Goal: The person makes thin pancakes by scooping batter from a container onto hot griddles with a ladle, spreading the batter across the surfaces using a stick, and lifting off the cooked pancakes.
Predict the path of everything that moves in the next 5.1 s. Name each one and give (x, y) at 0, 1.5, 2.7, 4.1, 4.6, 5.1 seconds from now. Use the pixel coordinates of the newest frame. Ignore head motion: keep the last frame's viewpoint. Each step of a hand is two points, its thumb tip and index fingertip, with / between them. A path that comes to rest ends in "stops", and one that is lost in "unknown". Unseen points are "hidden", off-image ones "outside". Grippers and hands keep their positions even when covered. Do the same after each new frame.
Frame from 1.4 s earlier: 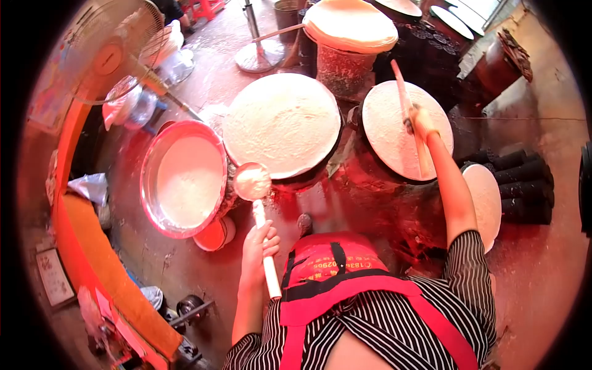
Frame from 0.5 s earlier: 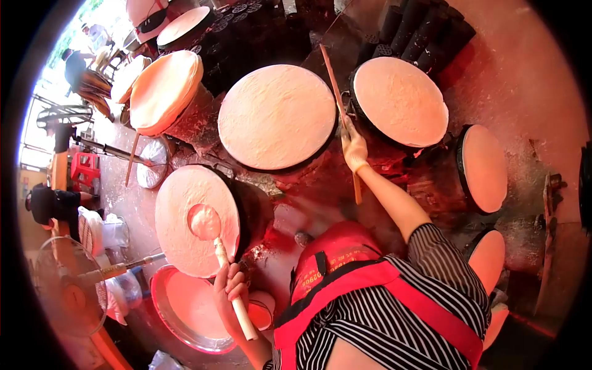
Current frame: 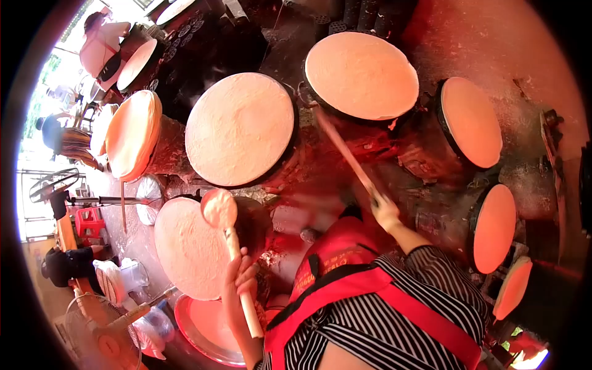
metal ladle with pale handle: (232, 242) (279, 185) (206, 332) (256, 353) (228, 344) (226, 349)
long flat wooden spreading stick: (356, 168) (371, 8) (128, 166) (266, 354) (238, 335) (242, 340)
thin round pancake: (362, 76) (365, 62) (118, 144) (125, 164) (125, 164) hidden
thin round pancake: (191, 248) (191, 248) (191, 248) (159, 256) (101, 138) (121, 139)
left hand: (234, 257)/(244, 251) (283, 201)/(292, 188) (215, 335)/(212, 329) (259, 352)/(262, 350) (233, 351)/(232, 341) (238, 355)/(234, 346)
right hand: (373, 202)/(374, 187) (397, 28)/(402, 28) (128, 145)/(129, 144) (141, 248)/(146, 248) (115, 98)/(116, 100) (141, 119)/(143, 116)

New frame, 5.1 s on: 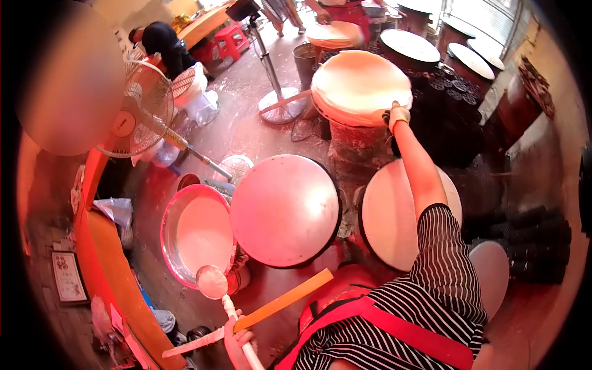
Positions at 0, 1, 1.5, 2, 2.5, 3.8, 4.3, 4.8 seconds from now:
metal ladle with pale handle: (228, 306) (435, 366) (403, 347) (349, 321) (352, 320) (300, 330) (291, 316) (304, 318)
long flat wooden spreading stick: (250, 319) outside (402, 361) (362, 334) (369, 330) (320, 328) (309, 321) (315, 330)
dark greasy wiping rag: hidden hidden (495, 310) (428, 293) (468, 314) (323, 249) (394, 208) (322, 220)
left hand: (231, 320)/(237, 312) (432, 364)/(437, 367) (393, 356)/(401, 353) (347, 331)/(351, 326) (346, 330)/(354, 325) (307, 336)/(307, 329) (297, 323)/(298, 318) (309, 326)/(309, 321)

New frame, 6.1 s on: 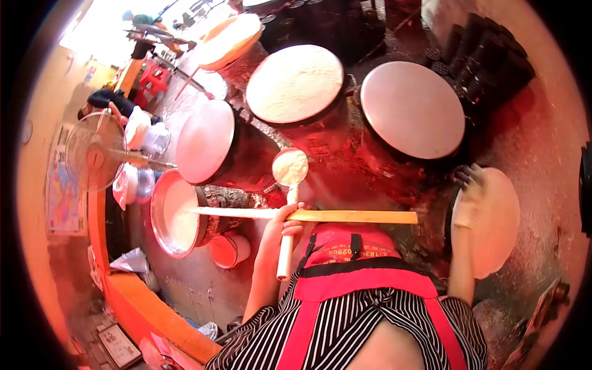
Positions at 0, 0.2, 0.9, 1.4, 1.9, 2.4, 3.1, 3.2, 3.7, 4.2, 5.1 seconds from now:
metal ladle with pale handle: (292, 198) (237, 205) (191, 194) (157, 221) (167, 234) (149, 222) (123, 226) (120, 219) (159, 141) (156, 125) (153, 219)
long flat wooden spreading stick: (301, 216) (252, 221) (201, 202) (170, 201) (159, 214) (171, 219) (165, 189) (162, 185) (180, 131) (232, 142) (195, 149)
left hand: (290, 204)/(301, 203) (237, 214)/(245, 210) (188, 200)/(195, 197) (154, 226)/(162, 221) (167, 241)/(162, 235) (149, 223)/(152, 222) (121, 224)/(124, 226) (119, 217)/(121, 220) (160, 160)/(157, 153) (161, 126)/(163, 128) (161, 223)/(161, 225)
right hand: (467, 206)/(464, 194) (309, 127)/(312, 109) (253, 119)/(254, 103) (176, 204)/(167, 198) (171, 215)/(163, 210) (189, 222)/(174, 215) (170, 195)/(176, 195) (169, 191)/(174, 192) (188, 138)/(181, 129) (240, 160)/(240, 150) (191, 148)/(195, 140)

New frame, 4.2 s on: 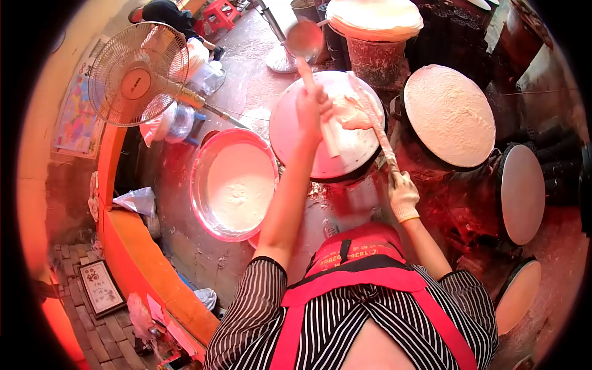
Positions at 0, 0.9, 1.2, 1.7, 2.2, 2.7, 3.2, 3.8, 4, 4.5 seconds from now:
metal ladle with pale handle: (308, 79) (233, 210) (233, 216) (238, 222) (257, 227) (271, 234) (289, 252) (268, 229) (251, 248) (228, 278)
long flat wooden spreading stick: (387, 150) (324, 130) (345, 165) (354, 156) (365, 153) (361, 127) (340, 119) (374, 198) (338, 196) (284, 186)
left hand: (321, 87)/(318, 90) (248, 220)/(246, 223) (246, 226)/(247, 230) (251, 230)/(253, 227) (272, 232)/(271, 225) (290, 237)/(288, 231) (311, 255)/(308, 249) (283, 242)/(286, 235) (262, 257)/(266, 251) (240, 286)/(242, 280)
right hand: (391, 178)/(393, 165) (321, 127)/(327, 119) (343, 170)/(349, 159) (352, 162)/(355, 151) (363, 149)/(358, 141) (362, 124)/(355, 121) (355, 121)/(347, 120) (396, 219)/(392, 211) (338, 221)/(336, 206) (278, 188)/(285, 179)

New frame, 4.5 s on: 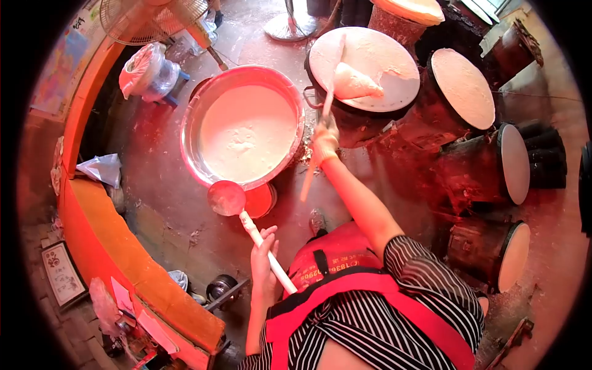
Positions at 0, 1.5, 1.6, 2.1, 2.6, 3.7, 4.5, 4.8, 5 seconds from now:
metal ladle with pale handle: (250, 227) (385, 160) (387, 156) (374, 119) (378, 121) (558, 183) (537, 146) (529, 148) (522, 156)
long flat wooden spreading stick: (326, 116) (432, 108) (424, 116) (434, 116) (448, 137) (520, 216) (522, 204) (521, 182) (522, 202)
left hand: (270, 236)/(270, 229) (396, 170)/(393, 171) (397, 166)/(393, 169) (380, 122)/(379, 126) (378, 128)/(384, 132) (558, 183)/(558, 188) (535, 150)/(535, 143) (531, 153)/(528, 151) (522, 164)/(518, 164)
right hand: (321, 116)/(326, 109) (431, 117)/(427, 110) (424, 120)/(421, 112) (435, 128)/(432, 121) (450, 134)/(445, 126) (520, 221)/(516, 216) (520, 202)/(521, 202) (522, 181)/(522, 179) (523, 199)/(523, 199)

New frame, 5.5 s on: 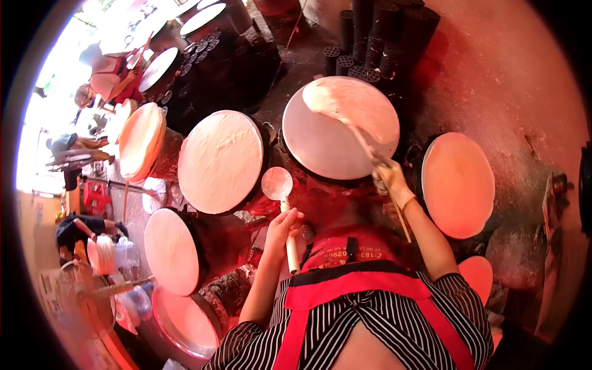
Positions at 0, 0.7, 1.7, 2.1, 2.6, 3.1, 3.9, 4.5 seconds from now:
metal ladle with pale handle: (286, 211) (315, 256) (294, 243) (246, 281) (240, 291) (271, 278) (310, 247) (307, 243)
long flat wooden spreading stick: (375, 162) (386, 126) (373, 199) (294, 179) (310, 200) (358, 201) (398, 186) (388, 182)
left hand: (293, 209)/(300, 215) (305, 251)/(316, 253) (293, 241)/(302, 246) (248, 283)/(255, 285) (239, 291)/(248, 294) (272, 279)/(280, 282) (312, 256)/(319, 252) (310, 252)/(315, 252)
right hand: (377, 163)/(372, 158) (388, 128)/(381, 120) (385, 214)/(379, 204) (292, 188)/(290, 182) (310, 201)/(313, 192) (360, 209)/(359, 199) (395, 183)/(397, 171) (385, 178)/(384, 169)

